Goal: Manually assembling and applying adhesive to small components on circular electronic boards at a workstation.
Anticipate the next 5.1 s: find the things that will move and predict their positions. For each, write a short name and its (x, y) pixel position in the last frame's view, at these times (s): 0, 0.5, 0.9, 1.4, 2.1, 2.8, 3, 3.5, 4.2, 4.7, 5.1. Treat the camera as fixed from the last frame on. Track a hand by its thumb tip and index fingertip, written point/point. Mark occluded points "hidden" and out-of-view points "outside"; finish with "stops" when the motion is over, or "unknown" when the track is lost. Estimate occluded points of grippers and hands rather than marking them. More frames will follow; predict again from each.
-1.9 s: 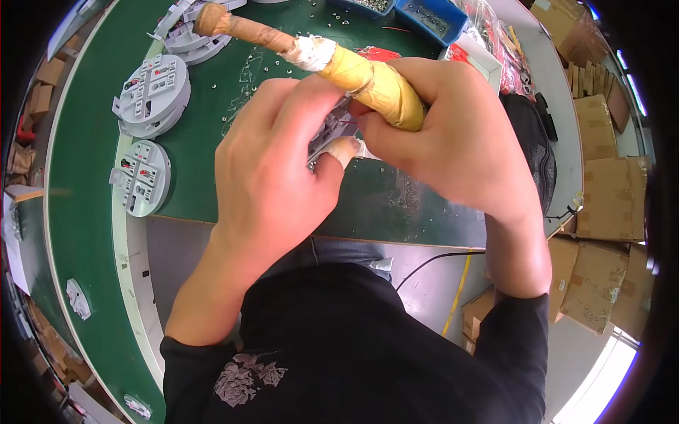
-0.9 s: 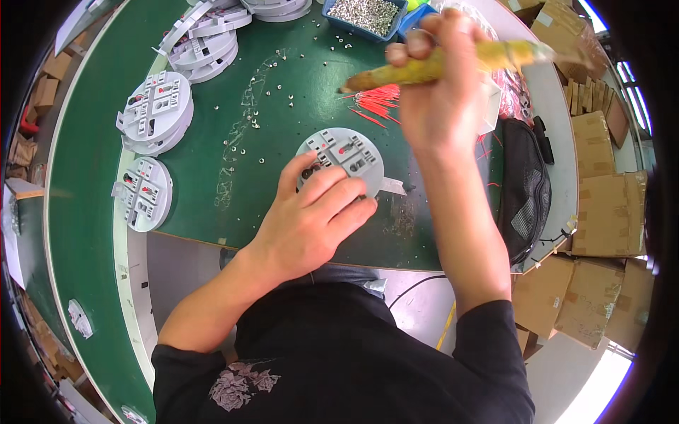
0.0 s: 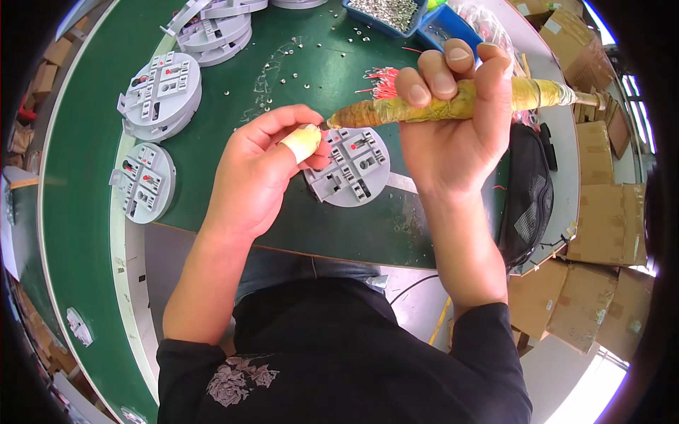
yellow tape-wrapped hand tool: (467, 101) (516, 145) (500, 146) (455, 156) (423, 131) (527, 155) (530, 172) (459, 167) (461, 135) (426, 132) (415, 134)
round grey plastic housing: (347, 165) (354, 169) (359, 172) (362, 172) (335, 172) (359, 169) (356, 169) (357, 172) (327, 161) (338, 175) (331, 170)
short red wire: hidden hidden hidden hidden (344, 157) hidden hidden hidden (320, 112) (336, 127) (348, 125)
left hand: (306, 136)/(313, 113) (371, 196)/(371, 117) (369, 213)/(376, 136) (377, 209)/(382, 145) (274, 166)/(323, 101) (374, 211)/(377, 128) (368, 213)/(379, 137) (376, 215)/(376, 142) (246, 161)/(318, 97) (234, 154)/(344, 108) (292, 169)/(329, 107)
right hand: (512, 71)/(489, 52) (557, 128)/(531, 104) (497, 124)/(467, 104) (385, 136)/(399, 128) (363, 145)/(376, 142) (533, 126)/(500, 126) (550, 146)/(513, 142) (408, 155)/(404, 146) (424, 126)/(414, 122) (368, 146)/(370, 135) (355, 147)/(357, 131)

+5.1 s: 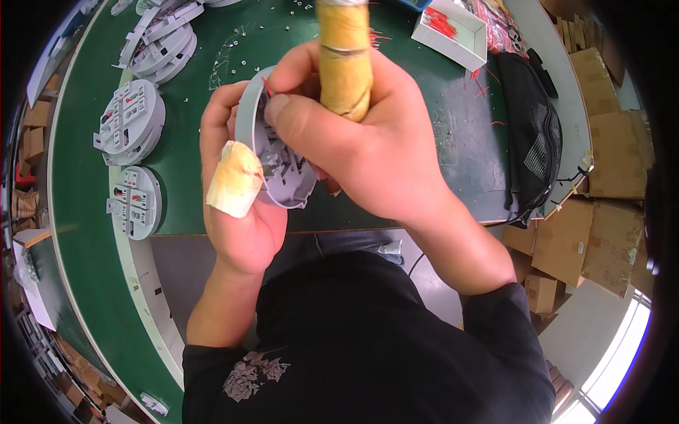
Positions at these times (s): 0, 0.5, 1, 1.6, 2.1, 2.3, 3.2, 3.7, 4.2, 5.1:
yellow tape-wrapped hand tool: (345, 74) (333, 111) (339, 88) (345, 90) (321, 69) (334, 79) (332, 86) (336, 92) (362, 102) (304, 142)
round grey plastic housing: (276, 140) (230, 130) (232, 131) (234, 134) (246, 120) (249, 126) (276, 143) (258, 158) (236, 151) (236, 151)
short red wire: (266, 89) (264, 129) (266, 125) (267, 120) hidden hidden hidden (265, 147) (245, 130) hidden
left hand: (216, 150)/(260, 81) (200, 154)/(224, 85) (238, 153)/(230, 80) (223, 157)/(233, 80) (269, 169)/(244, 71) (250, 156)/(242, 76) (250, 146)/(266, 91) (237, 157)/(232, 103) (221, 154)/(214, 100) (229, 148)/(209, 104)
right hand: (279, 108)/(280, 92) (278, 142)/(283, 124) (289, 129)/(284, 111) (277, 119)/(289, 123) (279, 123)/(294, 127) (277, 112)/(292, 120) (306, 135)/(314, 134) (306, 139)/(322, 130) (323, 136)/(335, 123) (271, 155)/(264, 118)

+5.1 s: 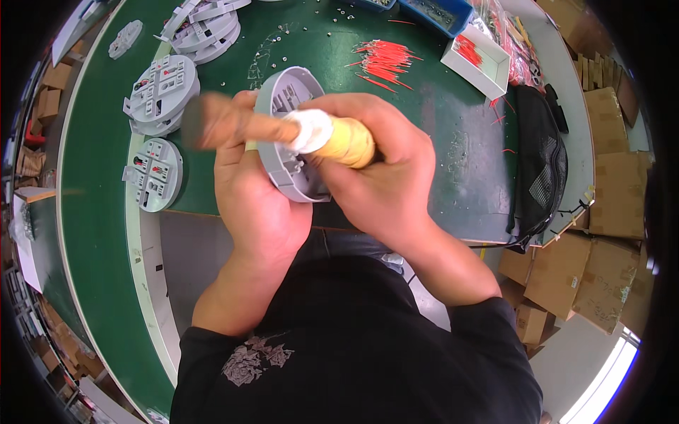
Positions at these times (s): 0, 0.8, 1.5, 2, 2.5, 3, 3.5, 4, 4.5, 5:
yellow tape-wrapped hand tool: (342, 141) (385, 163) (387, 73) (419, 66) (390, 98) (372, 85) (388, 133) (488, 24) (427, 1) (456, 42)
round grey plastic housing: (295, 135) (273, 180) (84, 225) stops
round grey plastic housing: (156, 175) (156, 175) (165, 171) (182, 162) (318, 121) (327, 116) (325, 125) (340, 101) (339, 125) (336, 124)
short red wire: hidden hidden hidden (358, 81) (344, 106) hidden hidden hidden hidden hidden
left hand: (268, 135)/(254, 91) (230, 190)/(251, 169) (160, 208)/(155, 171) (175, 170)/(136, 134) (312, 128)/(309, 73) (318, 120)/(330, 75) (330, 109)/(320, 71) (348, 141)/(353, 103) (353, 170)/(365, 151) (303, 92)/(309, 72)
right hand: (307, 148)/(310, 113) (408, 157)/(405, 137) (391, 88)/(398, 76) (377, 95)/(375, 92) (362, 119)/(365, 107) (369, 117)/(366, 112) (372, 134)/(362, 111) outside outside (502, 12)/outside

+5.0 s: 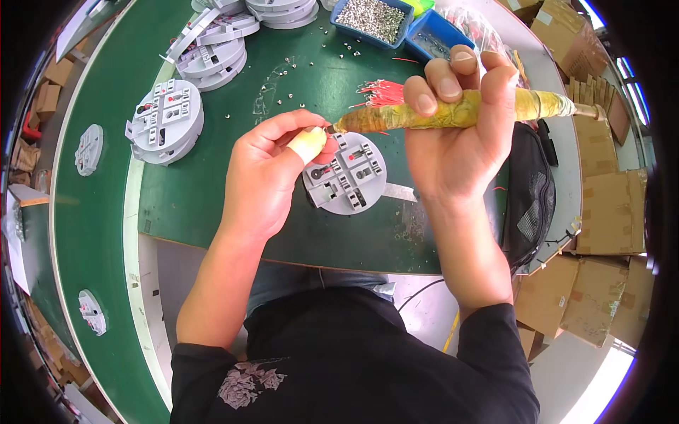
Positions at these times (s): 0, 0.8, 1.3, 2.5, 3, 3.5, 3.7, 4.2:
yellow tape-wrapped hand tool: (472, 109) (498, 161) (428, 159) (433, 160) (440, 151) (401, 170) (399, 184) (405, 138)
round grey plastic housing: (345, 173) (354, 183) (344, 181) (343, 195) (358, 191) (334, 187) (335, 187) (339, 179)
short red wire: hidden hidden hidden (346, 158) (344, 172) (342, 186) (340, 191) hidden
left hand: (314, 139)/(320, 116) (362, 223)/(370, 152) (363, 222)/(359, 153) (251, 186)/(336, 137) (355, 225)/(334, 138) (314, 213)/(308, 131) (325, 220)/(313, 130) (341, 208)/(329, 132)
right hand: (521, 82)/(497, 58) (517, 138)/(481, 113) (369, 161)/(368, 140) (378, 176)/(385, 158) (372, 164)/(378, 148) (352, 191)/(349, 176) (355, 196)/(350, 184) (353, 168)/(362, 153)

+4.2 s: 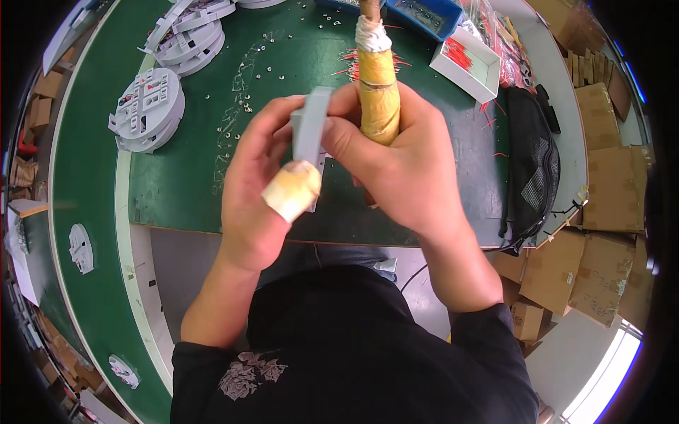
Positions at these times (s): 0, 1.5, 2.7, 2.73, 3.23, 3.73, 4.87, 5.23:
yellow tape-wrapped hand tool: (378, 93) (373, 78) (391, 124) (391, 123) (382, 94) (401, 117) (487, 44) (380, 20)
round grey plastic housing: (311, 143) (87, 201) (75, 248) stops
round grey plastic housing: (81, 249) (81, 249) (306, 146) (309, 145) (319, 129) (319, 130) (321, 118) (315, 133)
left hand: (309, 171)/(296, 96) (81, 206)/(76, 186) (298, 147)/(285, 87) (303, 148)/(293, 89) (314, 133)/(332, 94) (329, 142)/(323, 99) (328, 163)/(337, 138) (328, 180)/(338, 166)
right hand: (323, 130)/(333, 114) (374, 99)/(386, 87) (350, 140)/(348, 129) (352, 141)/(349, 129) (363, 130)/(361, 122) (367, 142)/(362, 136) (454, 14)/(433, 12) outside

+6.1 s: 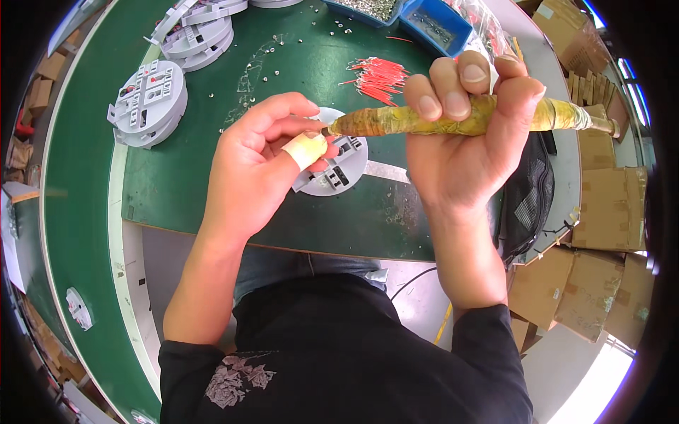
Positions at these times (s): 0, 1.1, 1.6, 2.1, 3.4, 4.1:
yellow tape-wrapped hand tool: (477, 117) (425, 127) (426, 106) (425, 127) (340, 209) (366, 165)
round grey plastic housing: (327, 153) (335, 160) (315, 157) (316, 165) (298, 152) (291, 196)
left hand: (315, 140)/(319, 113) (355, 199)/(346, 123) (286, 163)/(296, 88) (282, 176)/(287, 93) (267, 196)/(281, 108) (267, 190)/(278, 133)
right hand: (546, 100)/(506, 61) (344, 99)/(353, 95) (373, 111)/(371, 109) (333, 149)/(338, 121) (306, 174)/(313, 147) (302, 187)/(311, 167)

